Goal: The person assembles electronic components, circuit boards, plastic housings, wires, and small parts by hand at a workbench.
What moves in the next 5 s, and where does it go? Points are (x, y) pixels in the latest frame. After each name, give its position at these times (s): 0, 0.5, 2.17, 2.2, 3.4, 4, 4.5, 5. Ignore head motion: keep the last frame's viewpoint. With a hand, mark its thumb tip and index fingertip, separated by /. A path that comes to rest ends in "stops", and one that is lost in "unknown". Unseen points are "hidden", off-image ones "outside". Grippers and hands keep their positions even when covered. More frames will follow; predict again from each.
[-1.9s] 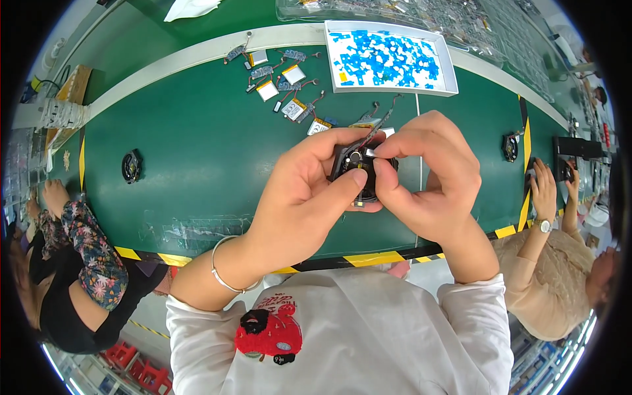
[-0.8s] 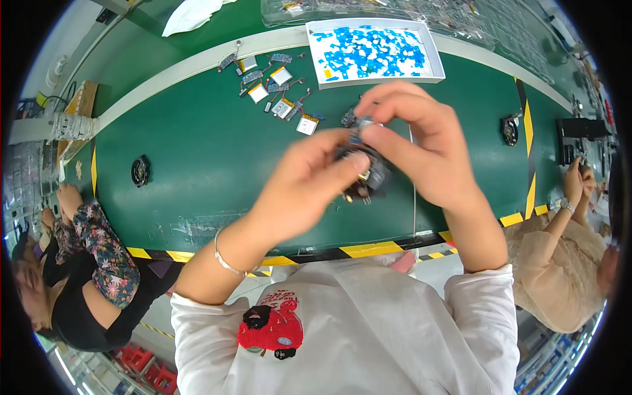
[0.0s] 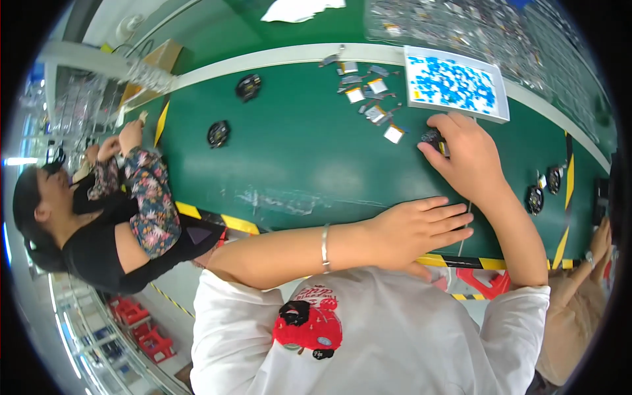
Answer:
black round watch housing: (218, 133) (218, 133) (294, 130) (310, 124) (428, 163) (426, 167) (421, 169) (450, 168)
small circuit board with wired battery: (433, 140) (447, 148) (464, 126) (472, 130) (463, 152) (463, 148) (454, 152) (492, 148)
left hand: (428, 278)/(469, 229) (386, 293)/(420, 242) (283, 126)/(274, 118) (300, 123)/(294, 115) (432, 165)/(441, 153) (428, 162)/(436, 156) (420, 166)/(428, 160) (396, 105)/(382, 144)
right hand: (433, 145)/(437, 129) (444, 145)/(451, 137) (479, 114)/(468, 118) (486, 107)/(470, 112) (450, 177)/(457, 166) (448, 171)/(457, 159) (441, 176)/(447, 163) (479, 166)/(474, 162)

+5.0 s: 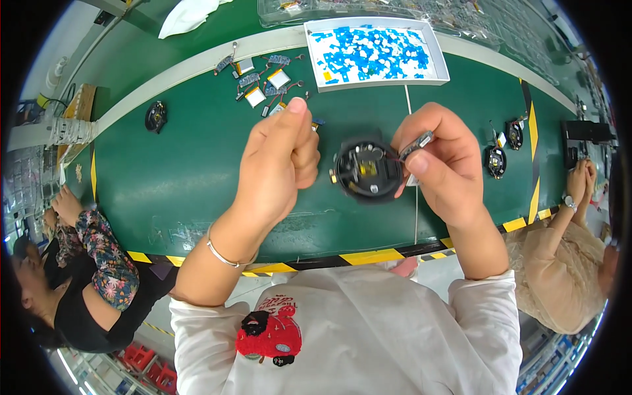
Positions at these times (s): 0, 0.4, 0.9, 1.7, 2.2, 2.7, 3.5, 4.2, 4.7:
black round watch housing: (367, 171) (400, 151) (363, 174) (355, 163) (329, 176) (337, 172) (315, 170) (318, 170) (316, 161)
small circuit board with wired battery: (417, 144) (451, 127) (402, 142) (390, 136) (347, 142) (337, 121) (313, 116) (309, 120) (304, 123)
left hand: (294, 97)/(287, 150) (285, 86)/(372, 115) (364, 171)/(361, 177) (360, 156)/(341, 161) (362, 156)/(342, 178) (350, 138)/(358, 138) (333, 138)/(338, 130) (329, 128)/(334, 131) (330, 134)/(330, 130)
right hand: (413, 155)/(408, 148) (443, 140)/(440, 123) (392, 160)/(394, 140) (404, 135)/(399, 118) (394, 149)/(385, 137) (386, 153)/(388, 149) (363, 91)/(368, 87) (359, 148)/(358, 133) (378, 145)/(379, 131)

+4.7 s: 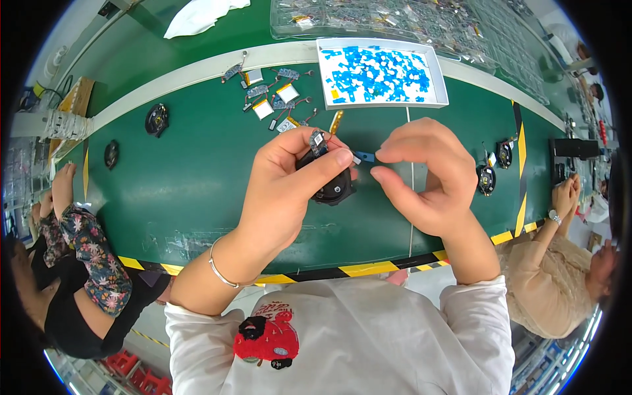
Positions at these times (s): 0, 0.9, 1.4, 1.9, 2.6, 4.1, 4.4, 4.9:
black round watch housing: (329, 180) (328, 158) (332, 170) (320, 157) (330, 187) (356, 180) stops
small circuit board with wired battery: (319, 142) (307, 120) (321, 132) (305, 118) (322, 141) (371, 138) (366, 135) (365, 140)
left hand: (345, 154)/(344, 150) (318, 126)/(324, 122) (331, 139)/(333, 138) (314, 123)/(316, 122) (345, 155)/(348, 156) (357, 179)/(369, 144) (355, 188)/(368, 147) (357, 183)/(366, 146)
right hand: (385, 166)/(390, 155) (353, 133)/(351, 130) (350, 132)/(347, 125) (345, 76)/(343, 71) (377, 170)/(374, 159) (383, 172)/(389, 162) (385, 171)/(389, 163) (380, 172)/(378, 168)

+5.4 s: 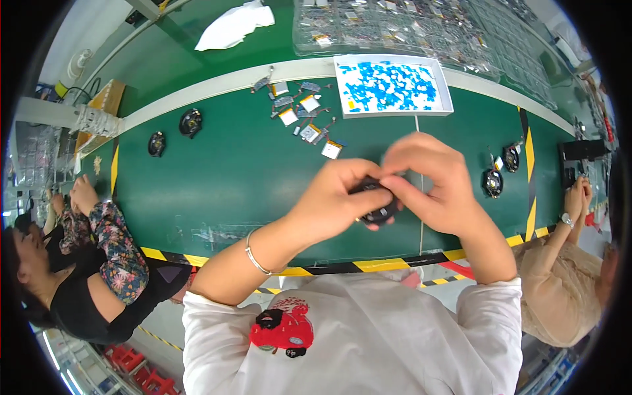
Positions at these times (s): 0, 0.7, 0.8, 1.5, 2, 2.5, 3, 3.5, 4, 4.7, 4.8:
black round watch housing: (376, 202) (511, 160) stops
black round watch housing: (191, 122) (215, 137) (236, 153) (340, 180) (336, 171) (346, 175) (354, 179) (358, 187) (353, 190) stops
small circuit board with wired battery: (432, 153) (501, 165) stops
small circuit board with wired battery: (333, 147) (333, 147) (333, 147) (372, 177) (412, 148) (412, 169) (404, 181) (398, 180) (393, 190) stops
small circuit board with wired battery: (315, 133) (315, 133) (315, 133) (359, 173) (357, 165) stops
left hand: (389, 193)/(396, 184) (211, 138)/(201, 128) (232, 154)/(222, 142) (337, 179)/(334, 170) (337, 164)/(338, 156) (347, 173)/(347, 157) (359, 176)/(370, 161) (360, 185)/(374, 165) (362, 188)/(366, 169) (357, 190)/(367, 179) (357, 190)/(367, 178)
right hand: (392, 180)/(391, 173) (419, 141)/(419, 130) (349, 162)/(348, 139) (378, 182)/(371, 164) (411, 154)/(408, 147) (404, 177)/(404, 171) (393, 196)/(393, 183) (388, 194)/(389, 181) (385, 198)/(388, 186) (380, 201)/(382, 188) (380, 200)/(382, 187)

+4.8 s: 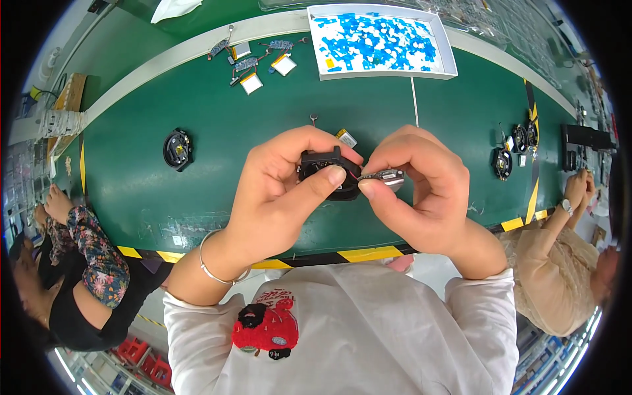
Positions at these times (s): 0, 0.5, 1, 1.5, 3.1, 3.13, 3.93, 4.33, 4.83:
black round watch housing: (330, 175) (334, 181) (333, 179) (330, 176) (325, 190) (326, 192) (296, 167) (314, 179) (335, 170)
small circuit board with wired battery: (383, 176) (383, 172) (374, 153) (367, 152) (315, 140) (315, 142) (277, 122) (294, 129) (339, 125)
left hand: (340, 173)/(353, 158) (333, 174)/(348, 163) (333, 168)/(351, 158) (327, 160)/(348, 150) (344, 166)/(346, 155) (344, 167)/(347, 156) (310, 131)/(310, 129) (324, 138)/(332, 134) (334, 164)/(349, 133)
right hand: (369, 186)/(372, 170) (370, 183)/(369, 167) (365, 168)/(364, 157) (361, 185)/(361, 156) (357, 179)/(367, 173) (359, 178)/(367, 173) (367, 51)/(358, 44) (351, 160)/(354, 142) (365, 168)/(368, 154)

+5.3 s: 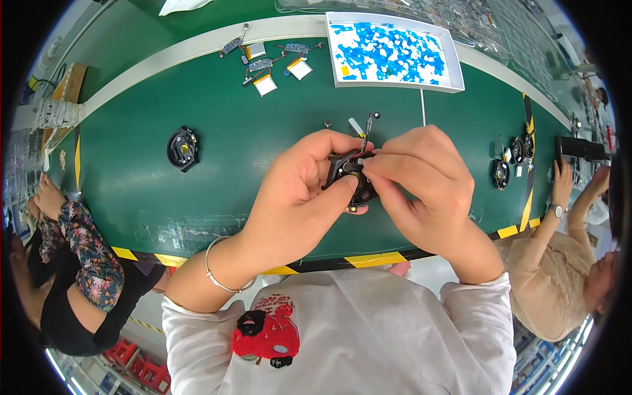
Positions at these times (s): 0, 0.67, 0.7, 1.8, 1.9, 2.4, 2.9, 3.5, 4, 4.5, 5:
black round watch housing: (352, 179) (344, 173) (345, 175) (353, 182) (351, 185) (356, 182) (462, 139) (518, 157) stops
black round watch housing: (183, 148) (183, 148) (183, 148) (183, 148) (183, 148) (183, 148) (183, 148) (187, 144) (283, 131) (344, 158) (356, 171)
small circuit board with wired battery: (365, 136) (344, 128) (345, 129) (355, 135) (356, 136) (355, 133) (456, 107) (531, 156) stops
small circuit board with wired battery: (354, 147) (354, 147) (354, 147) (354, 147) (354, 147) (354, 147) (354, 147) (330, 150) (362, 148) (422, 153) (410, 168)
left hand: (352, 178)/(367, 148) (350, 155)/(360, 149) (349, 153)/(360, 147) (364, 164)/(375, 156) (364, 165)/(374, 157) (349, 151)/(375, 145) (293, 126)/(289, 131) (182, 138)/(166, 124) (292, 132)/(290, 122) (346, 154)/(361, 126) (356, 165)/(376, 136)
right hand: (378, 172)/(378, 165) (376, 177)/(381, 154) (379, 177)/(384, 154) (385, 157)/(379, 145) (384, 156)/(376, 139) (382, 155)/(366, 135) (475, 134)/(476, 121) (331, 185)/(332, 151) (371, 168)/(363, 153) (410, 155)/(412, 121) (398, 172)/(406, 141)

